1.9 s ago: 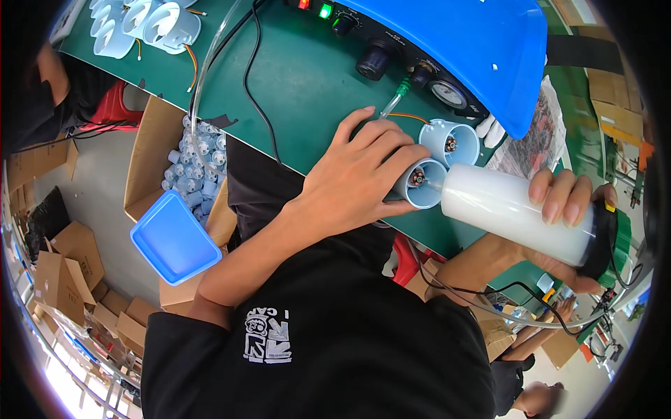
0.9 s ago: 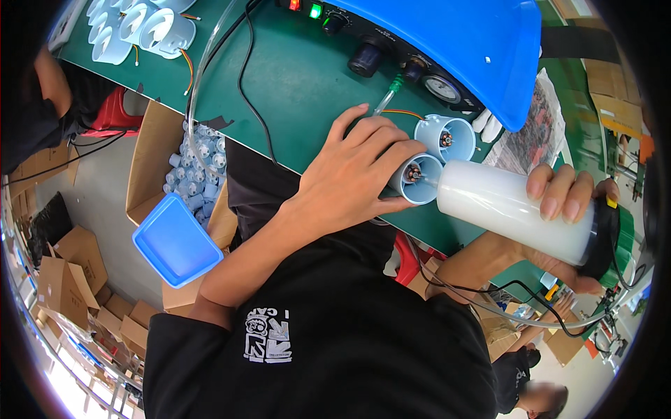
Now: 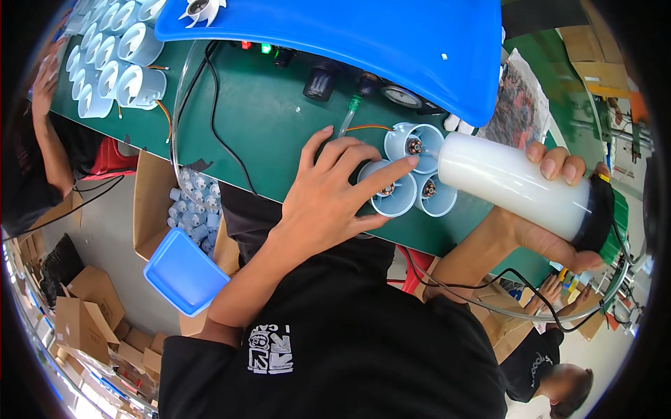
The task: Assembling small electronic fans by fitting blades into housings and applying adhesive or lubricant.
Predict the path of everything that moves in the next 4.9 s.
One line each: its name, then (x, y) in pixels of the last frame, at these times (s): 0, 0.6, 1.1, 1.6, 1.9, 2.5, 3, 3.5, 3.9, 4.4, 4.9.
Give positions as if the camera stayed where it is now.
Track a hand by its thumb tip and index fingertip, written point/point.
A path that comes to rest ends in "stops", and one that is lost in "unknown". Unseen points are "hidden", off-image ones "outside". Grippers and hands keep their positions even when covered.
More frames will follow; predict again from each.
white glue dispenser with green cap: (524, 189) (526, 192) (527, 190) (526, 189) (526, 189) (526, 191) (547, 204) (540, 204) (537, 200) (547, 206) (574, 243)
left hand: (381, 212)/(416, 161) (380, 213)/(415, 160) (378, 212)/(415, 160) (378, 213)/(414, 159) (378, 213)/(414, 160) (375, 208)/(412, 160) (379, 213)/(414, 172) (376, 220)/(416, 209) (371, 219)/(415, 208) (377, 217)/(419, 206) (362, 213)/(363, 157)
right hand: (583, 295)/(579, 185) (583, 296)/(592, 180) (585, 290)/(595, 175) (583, 288)/(601, 164) (585, 292)/(580, 184) (583, 298)/(587, 181) (600, 282)/(616, 180) (601, 275)/(604, 158) (600, 280)/(602, 159) (600, 287)/(609, 162) (588, 275)/(602, 218)

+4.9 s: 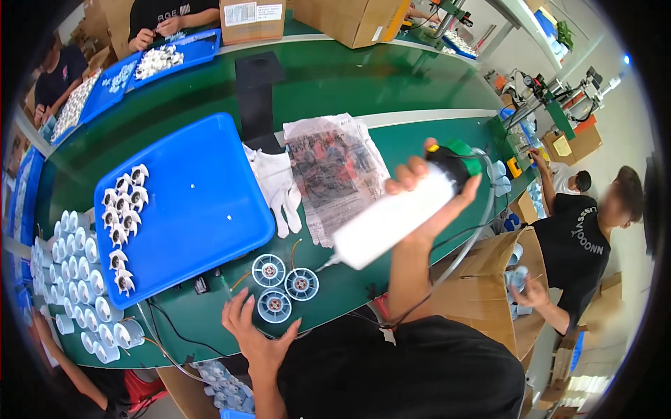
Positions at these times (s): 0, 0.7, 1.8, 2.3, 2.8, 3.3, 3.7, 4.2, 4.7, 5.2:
white glue dispenser with green cap: (402, 209) (380, 212) hidden hidden (407, 241) stops
white fan blade: (125, 282) (125, 282) (126, 277) (134, 266) (233, 276) (271, 303) (277, 307) (273, 308) (271, 307) (266, 310)
left hand: (295, 321)/(252, 299) (301, 314)/(260, 291) (296, 304)/(266, 285) (295, 306)/(266, 288) (295, 308)/(266, 287) (294, 315)/(265, 292) (293, 316)/(266, 291) (294, 315)/(265, 289) stops
right hand: (482, 178)/(431, 141) (374, 225)/(395, 194) (144, 277)/(136, 276) (156, 272)/(153, 267) (260, 274)/(271, 274) (291, 293)/(292, 288) (295, 303)/(298, 299) (291, 295)/(293, 290) (283, 294)/(286, 293) (281, 299)/(277, 293)

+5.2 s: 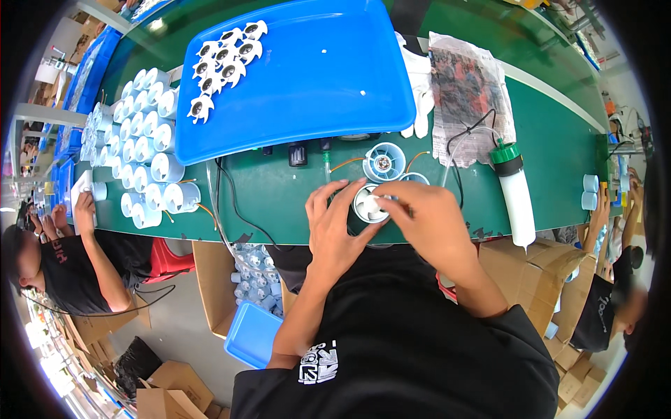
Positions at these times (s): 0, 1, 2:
light blue fan housing: (370, 204) (372, 205) (284, 193)
white fan blade: (370, 204) (373, 204) (284, 190)
left hand: (379, 221)/(363, 182) (376, 221)/(367, 187) (306, 200)/(265, 180)
right hand: (388, 199)/(386, 191) (419, 204)/(428, 183) (404, 155)/(398, 115)

